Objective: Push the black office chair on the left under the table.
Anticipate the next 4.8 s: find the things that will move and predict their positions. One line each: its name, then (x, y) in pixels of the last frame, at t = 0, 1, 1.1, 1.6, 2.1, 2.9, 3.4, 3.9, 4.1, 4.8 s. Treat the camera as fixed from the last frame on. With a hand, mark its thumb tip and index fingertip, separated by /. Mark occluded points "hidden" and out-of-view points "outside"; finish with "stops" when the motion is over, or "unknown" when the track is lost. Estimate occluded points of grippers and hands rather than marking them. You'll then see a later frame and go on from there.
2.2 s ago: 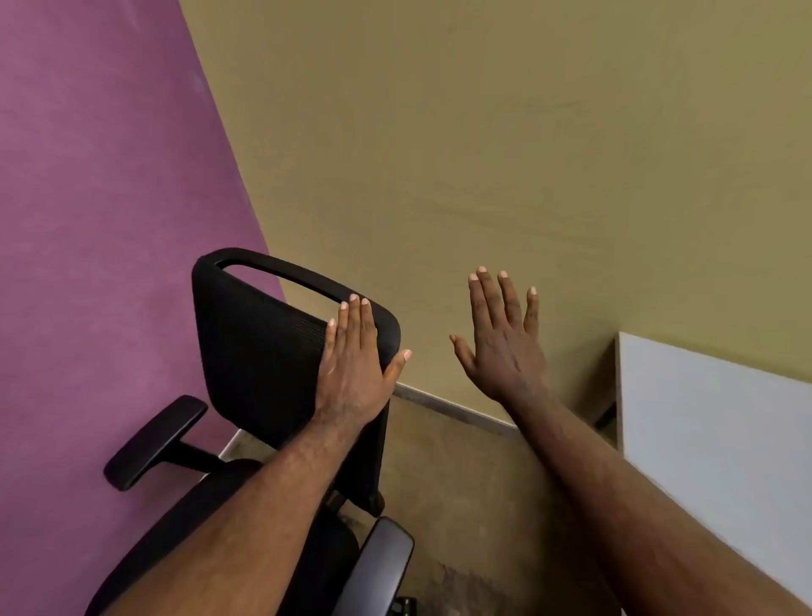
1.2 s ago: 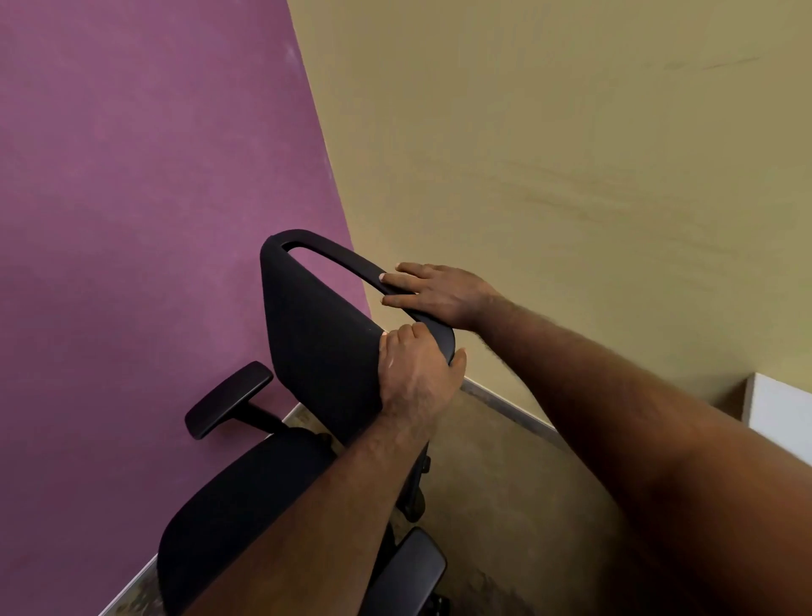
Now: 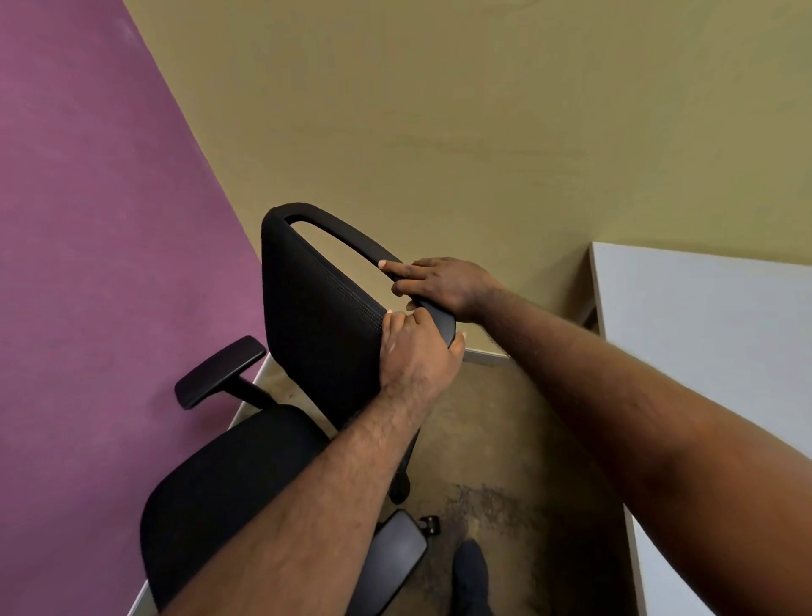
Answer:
black mesh office chair: (317, 413) (326, 464) (323, 471) (301, 501) (323, 469) (318, 485) (337, 521) (339, 561) (337, 579) outside
left hand: (460, 329)/(420, 317) (489, 444)/(445, 408) (491, 469)/(447, 425) (494, 551)/(437, 459) (494, 451)/(427, 385) (468, 545)/(452, 493) outside/(475, 557) outside outside outside
right hand: (409, 299)/(401, 289) (440, 385)/(436, 367) (443, 403)/(438, 383) (455, 452)/(428, 412) (447, 366)/(418, 339) (441, 420)/(439, 400) (499, 515)/(494, 478) (517, 593)/(525, 564) outside/(522, 594) outside

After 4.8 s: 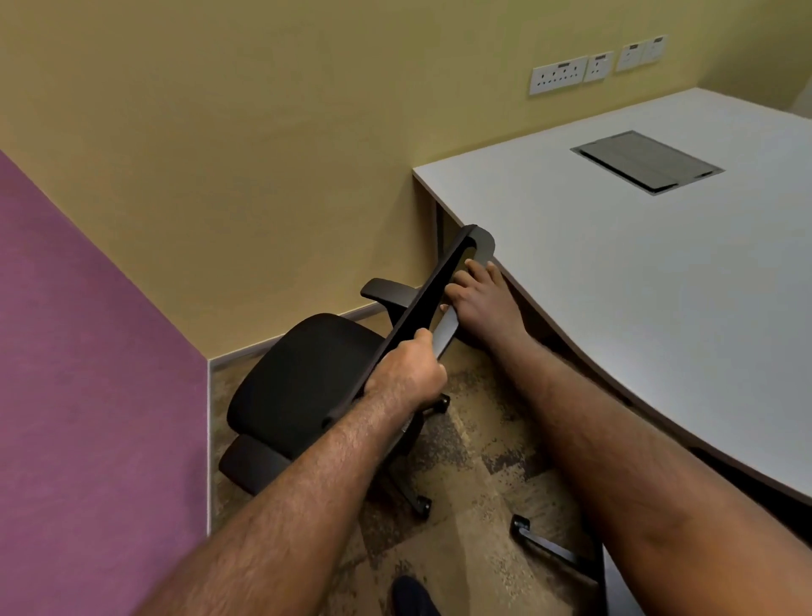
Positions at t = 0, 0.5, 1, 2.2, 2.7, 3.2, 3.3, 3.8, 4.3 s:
black mesh office chair: (378, 378) (369, 402) (382, 409) (395, 381) (402, 368) (418, 339) (420, 333) (435, 308) (443, 291)
left hand: (433, 358)/(426, 350) (403, 428)/(387, 435) (367, 467)/(358, 464) (276, 363)/(279, 358) (288, 335)/(294, 329) (317, 282)/(324, 277) (323, 270)/(329, 266) (346, 228)/(349, 224) (359, 195)/(364, 195)
right hand: (451, 313)/(450, 297) (459, 381)/(454, 378) (449, 426)/(450, 422) (389, 390)/(396, 382) (403, 367)/(414, 362) (411, 314)/(420, 312) (410, 304)/(419, 303) (412, 259)/(416, 257) (405, 224)/(407, 225)

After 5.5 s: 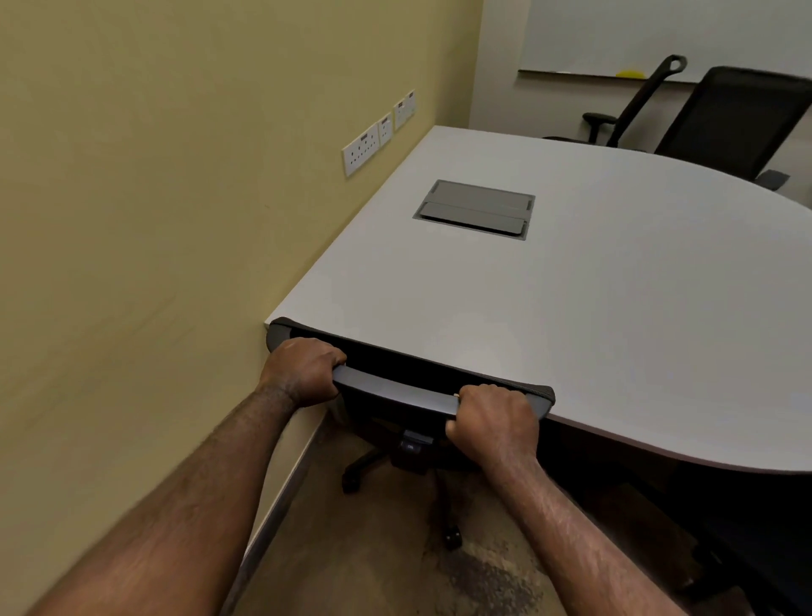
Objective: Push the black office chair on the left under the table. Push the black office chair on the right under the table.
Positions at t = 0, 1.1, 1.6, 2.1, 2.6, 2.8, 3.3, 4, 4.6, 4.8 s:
black mesh office chair: (411, 409) (408, 402) (776, 513) stops
black mesh office chair: (755, 527) (755, 527) (755, 527) (755, 527) (755, 527) (755, 527) (755, 527) (755, 527) (755, 527) outside
left hand: (327, 379)/(329, 374) (369, 382)/(354, 344) (467, 374)/(451, 306) (664, 433)/(637, 336) outside outside outside outside outside outside
right hand: (456, 415)/(466, 412) (435, 404)/(471, 362) (530, 404)/(587, 368) (754, 474)/outside outside outside outside outside outside outside

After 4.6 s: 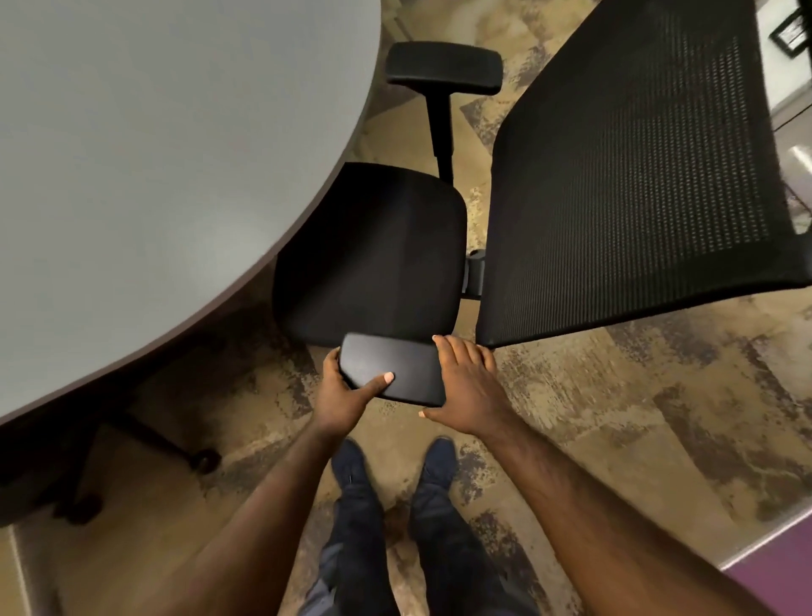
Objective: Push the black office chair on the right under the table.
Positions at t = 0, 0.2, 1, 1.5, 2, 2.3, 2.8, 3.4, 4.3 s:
left hand: (390, 376)/(349, 351) (391, 373)/(368, 360) (383, 370)/(379, 361) (384, 368)/(384, 364) (386, 371)/(384, 367) (387, 371)/(385, 368) (384, 378)/(378, 379) (367, 386)/(319, 327) (452, 395)/(364, 252)
right hand: (420, 412)/(437, 336) (427, 412)/(435, 340) (428, 411)/(429, 343) (425, 408)/(427, 346) (425, 408)/(428, 349) (423, 409)/(428, 347) (418, 410)/(429, 340) (405, 398)/(432, 317) (770, 421)/outside

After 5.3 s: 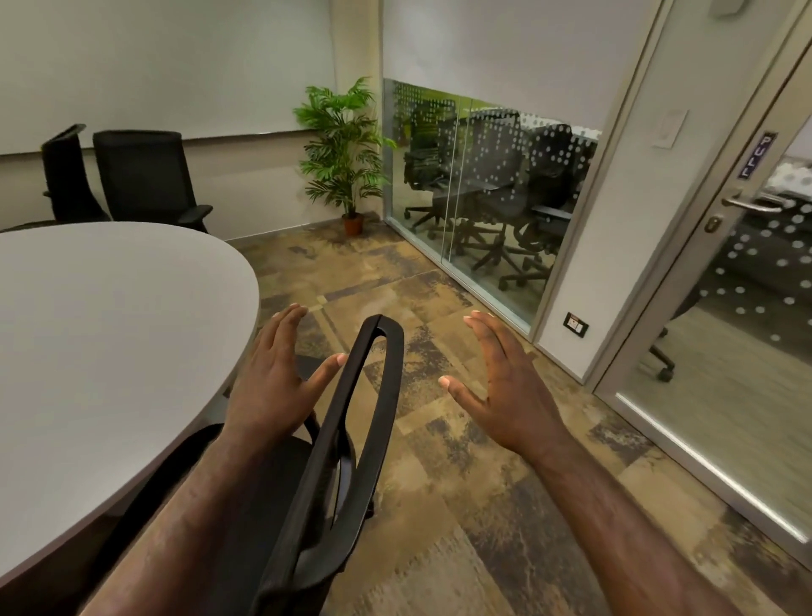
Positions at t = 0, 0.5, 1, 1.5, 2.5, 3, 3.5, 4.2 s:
left hand: (340, 352)/(302, 303) (338, 284)/(299, 255) (342, 237)/(294, 221) (301, 259)/(249, 252) (278, 272)/(241, 290) (294, 337)/(269, 361) (307, 351)/(272, 384) (313, 368)/(278, 399)
right hand: (443, 377)/(467, 314) (409, 283)/(420, 243) (401, 240)/(395, 211) (339, 244)/(322, 221) (266, 273)/(233, 264) (269, 345)/(253, 344) (269, 370)/(266, 374) (272, 382)/(275, 386)

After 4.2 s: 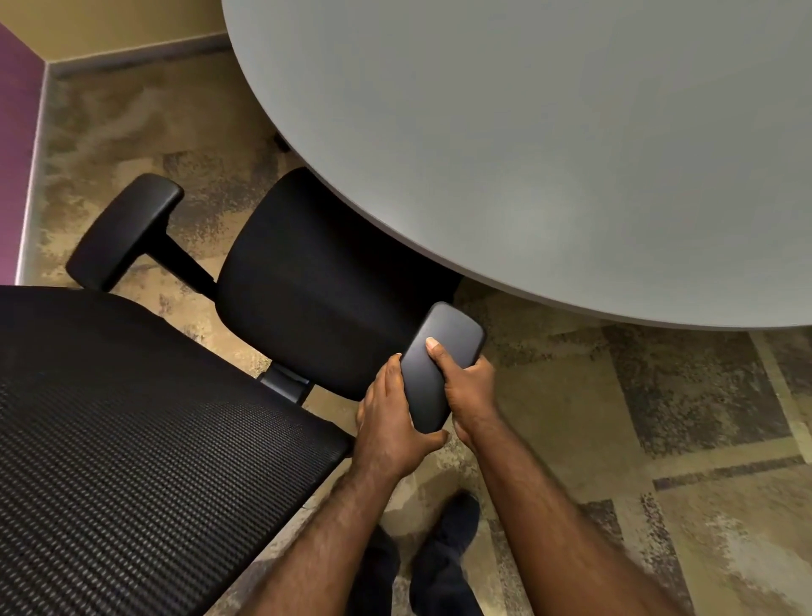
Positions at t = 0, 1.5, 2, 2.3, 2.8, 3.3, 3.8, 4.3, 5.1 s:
black mesh office chair: (273, 362) (273, 362) (273, 362) (273, 362) (273, 362) (229, 350) (247, 324) (285, 286) (315, 258)
left hand: (450, 428)/(390, 349) (443, 436)/(343, 312) unknown
right hand: (427, 342)/(443, 347) (483, 339)/(523, 298) unknown

